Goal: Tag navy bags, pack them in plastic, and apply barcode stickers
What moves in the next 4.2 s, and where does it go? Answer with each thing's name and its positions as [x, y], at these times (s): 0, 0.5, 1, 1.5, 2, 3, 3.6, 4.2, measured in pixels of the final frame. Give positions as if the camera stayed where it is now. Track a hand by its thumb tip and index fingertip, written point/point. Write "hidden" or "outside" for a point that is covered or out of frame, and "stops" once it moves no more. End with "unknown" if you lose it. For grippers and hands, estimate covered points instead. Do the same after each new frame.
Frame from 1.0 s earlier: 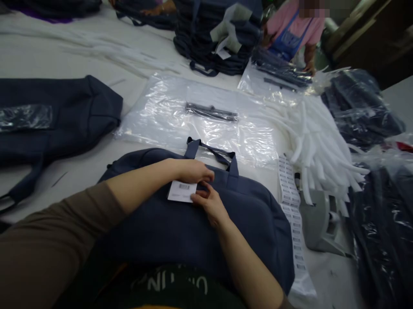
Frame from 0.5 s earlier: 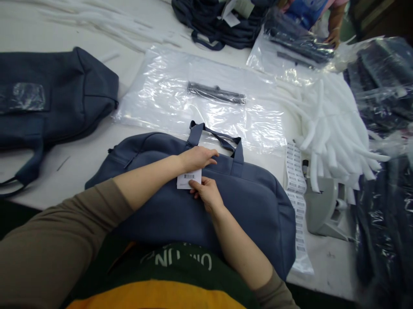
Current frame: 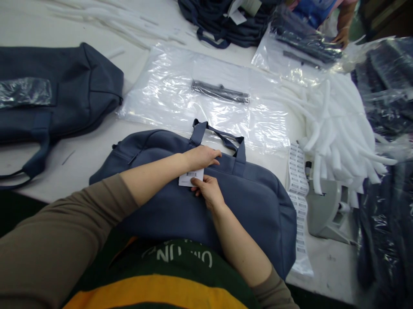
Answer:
bunch of hang tags: [191, 178] [193, 171] [195, 170] [203, 167] [203, 162] [207, 167] [201, 165] [194, 172]
left hand: [218, 163]/[219, 157] [211, 146]/[210, 143] [194, 155]/[191, 149] [192, 155]/[192, 152] [199, 157]/[198, 154] [186, 157]/[186, 145] [192, 166]/[195, 174] [192, 177]/[196, 185]
right hand: [191, 180]/[191, 181] [194, 176]/[192, 179] [195, 177]/[192, 178] [205, 174]/[203, 172] [215, 171]/[215, 163] [217, 172]/[220, 168] [205, 180]/[199, 176] [185, 191]/[184, 183]

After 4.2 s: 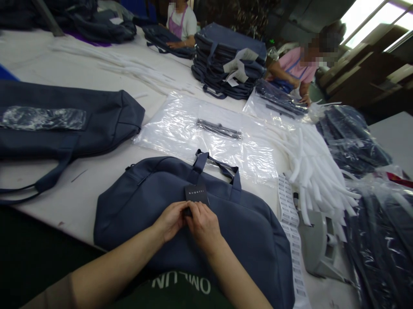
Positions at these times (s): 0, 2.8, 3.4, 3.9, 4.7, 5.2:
navy duffel bag: [195, 227] [171, 246] [178, 245] [186, 221] [197, 216] [226, 232]
right hand: [188, 214]/[186, 206] [164, 292]/[167, 254] [209, 308]/[204, 287] [232, 233]/[233, 218] [239, 186]/[224, 181] [231, 221]/[221, 230]

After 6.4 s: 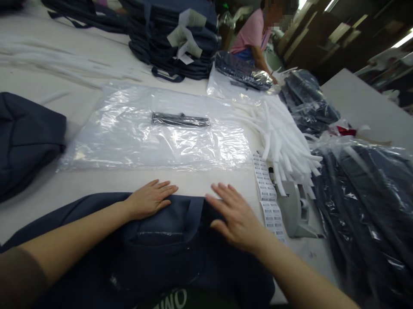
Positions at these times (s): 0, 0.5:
navy duffel bag: [158, 251] [167, 201]
left hand: [168, 201]/[177, 189] [145, 152]/[145, 152]
right hand: [213, 213]/[209, 193] [218, 168]/[214, 162]

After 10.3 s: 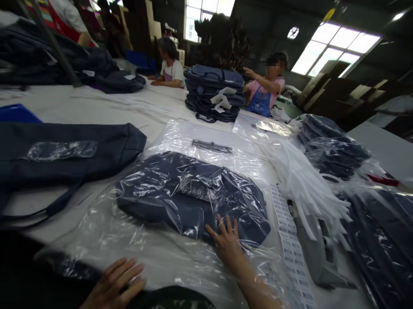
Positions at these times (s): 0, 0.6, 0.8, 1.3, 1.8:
navy duffel bag: [194, 197] [191, 200] [190, 200] [194, 199] [202, 201]
clear plastic bag: [181, 221] [183, 222] [183, 221] [179, 216] [184, 211]
right hand: [216, 241]/[207, 226] [216, 236]/[207, 223] [217, 235]/[206, 223] [218, 241]/[213, 225] outside

